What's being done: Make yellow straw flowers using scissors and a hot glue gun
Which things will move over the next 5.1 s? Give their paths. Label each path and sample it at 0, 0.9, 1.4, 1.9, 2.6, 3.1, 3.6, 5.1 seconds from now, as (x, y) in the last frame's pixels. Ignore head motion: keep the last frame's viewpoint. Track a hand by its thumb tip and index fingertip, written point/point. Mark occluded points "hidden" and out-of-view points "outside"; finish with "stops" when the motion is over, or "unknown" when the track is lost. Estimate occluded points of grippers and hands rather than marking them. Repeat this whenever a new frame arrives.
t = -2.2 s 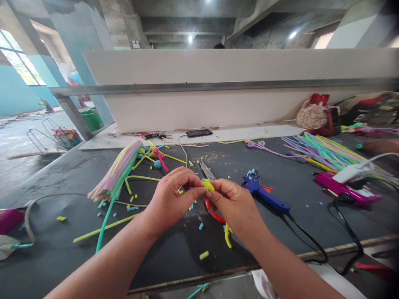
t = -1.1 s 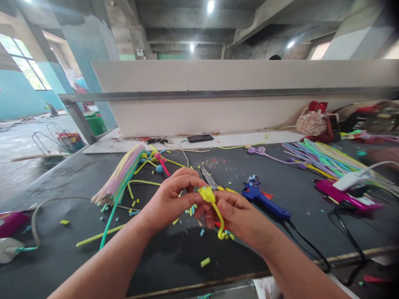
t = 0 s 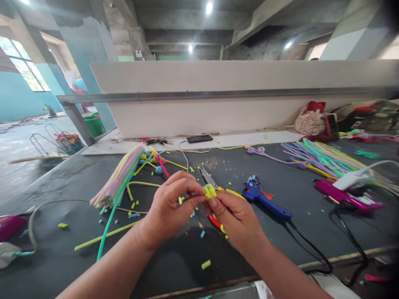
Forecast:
yellow pipe-cleaner flower with stem: (209, 192) (211, 192) (194, 174) (211, 192) (211, 195) (213, 196) (211, 197) (215, 241)
left hand: (203, 196)/(203, 196) (211, 203)/(213, 187) (194, 180)/(203, 188) (210, 197)/(205, 209) (207, 202)/(206, 209) (212, 202)/(204, 218) (206, 199)/(207, 206) (213, 239)/(200, 251)
right hand: (209, 199)/(210, 217) (212, 197)/(210, 215) (221, 198)/(218, 208) (221, 198)/(220, 198) (224, 195)/(222, 199) (228, 199)/(223, 204) (227, 196)/(227, 200) (224, 232)/(223, 241)

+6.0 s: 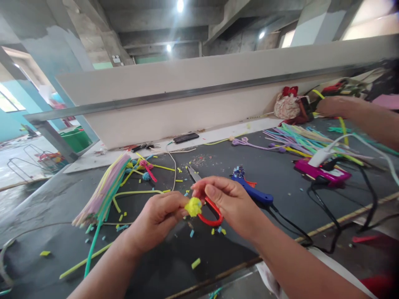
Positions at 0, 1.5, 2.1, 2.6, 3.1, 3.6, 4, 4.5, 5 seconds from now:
yellow pipe-cleaner flower with stem: (194, 207) (189, 199) (186, 197) (186, 196) (186, 203) (195, 194) (193, 194) (188, 192) (189, 190)
left hand: (189, 212)/(189, 217) (187, 203)/(193, 206) (187, 202)/(193, 207) (188, 200)/(191, 211) (182, 209)/(193, 221) (192, 203)/(193, 198) (194, 202)/(192, 213) (187, 198)/(184, 212) (187, 201)/(189, 209)
right hand: (201, 192)/(196, 195) (189, 199)/(196, 197) (189, 199)/(193, 197) (194, 195)/(195, 196) (196, 210)/(186, 191) (195, 196)/(194, 190) (194, 197)/(192, 194) (201, 192)/(199, 184) (191, 196)/(196, 197)

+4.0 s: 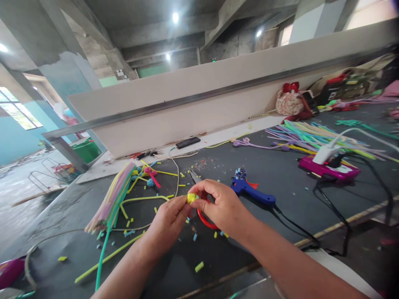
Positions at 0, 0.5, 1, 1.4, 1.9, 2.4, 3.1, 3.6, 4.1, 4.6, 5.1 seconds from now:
yellow pipe-cleaner flower with stem: (191, 199) (186, 196) (187, 194) (190, 195) (187, 207) (182, 213) (192, 198) (197, 186) (191, 193) (189, 194) (188, 199)
left hand: (193, 205)/(192, 217) (185, 202)/(184, 216) (186, 206)/(188, 213) (186, 204)/(185, 217) (186, 211)/(187, 223) (184, 215)/(182, 221) (184, 214)/(181, 200) (175, 198)/(176, 199) (185, 201)/(183, 203) (184, 197)/(182, 203) (182, 204)/(178, 206)
right hand: (192, 201)/(191, 198) (197, 195)/(196, 188) (189, 200)/(194, 200) (187, 198)/(196, 203) (186, 210)/(184, 204) (176, 217)/(177, 227) (188, 205)/(191, 202) (196, 193)/(200, 197) (189, 199)/(193, 203) (193, 197)/(193, 204) (196, 199)/(192, 204)

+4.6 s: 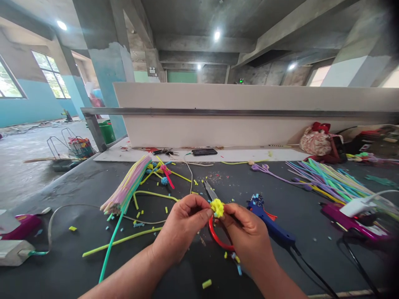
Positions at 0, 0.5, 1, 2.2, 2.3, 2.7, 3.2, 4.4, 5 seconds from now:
yellow pipe-cleaner flower with stem: (217, 208) (215, 212) (215, 205) (212, 211) (212, 211) (212, 216) (214, 224) (218, 221) (216, 229)
left hand: (215, 210)/(210, 215) (212, 217)/(206, 217) (207, 208)/(202, 211) (206, 211)/(207, 216) (207, 210)/(206, 216) (206, 213)/(205, 220) (212, 219)/(207, 224) (214, 222)/(212, 227) (212, 227)/(210, 232)
right hand: (219, 212)/(216, 219) (220, 215)/(215, 218) (215, 210)/(216, 218) (211, 216)/(216, 225) (211, 217)/(217, 226) (214, 223)/(219, 227) (219, 230)/(225, 235) (221, 227)/(225, 231) (221, 235)/(225, 238)

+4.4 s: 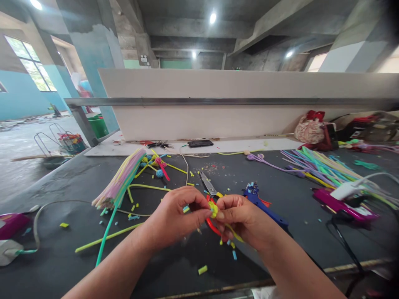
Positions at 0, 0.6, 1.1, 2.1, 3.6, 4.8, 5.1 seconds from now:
yellow pipe-cleaner flower with stem: (213, 210) (211, 218) (211, 236) (211, 241) (213, 229) (217, 199) (211, 198)
left hand: (209, 211)/(207, 216) (207, 216)/(205, 221) (213, 232)/(217, 231) (209, 230)/(220, 237) (207, 217)/(212, 221) (215, 214)/(211, 207) (208, 205)/(204, 203)
right hand: (216, 215)/(220, 219) (216, 224)/(221, 226) (220, 239)/(217, 239) (223, 243)/(218, 249) (220, 234)/(218, 234) (215, 207)/(217, 208) (218, 206)/(207, 204)

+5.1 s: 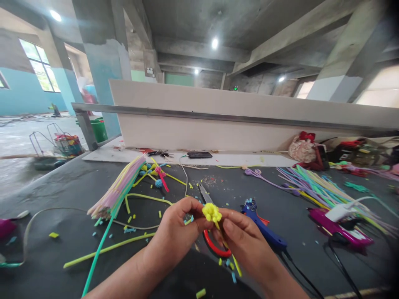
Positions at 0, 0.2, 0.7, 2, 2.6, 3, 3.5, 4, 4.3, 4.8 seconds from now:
yellow pipe-cleaner flower with stem: (212, 213) (215, 219) (213, 214) (223, 220) (222, 222) (219, 220) (220, 222) (216, 226) (215, 224) (214, 218)
left hand: (209, 221)/(205, 219) (208, 222)/(205, 221) (213, 230)/(204, 216) (204, 226)/(212, 229) (214, 228)/(217, 232) (212, 221)/(209, 231) (212, 219)/(208, 229) (213, 221)/(206, 230) (212, 222)/(205, 230) (211, 219)/(205, 216)
right hand: (220, 223)/(208, 220) (218, 224)/(212, 225) (216, 220)/(216, 219) (223, 223)/(219, 223) (219, 222)/(219, 226) (218, 219)/(216, 225) (218, 222)/(217, 228) (214, 224)/(212, 230) (216, 224)/(214, 227) (214, 220)/(213, 222)

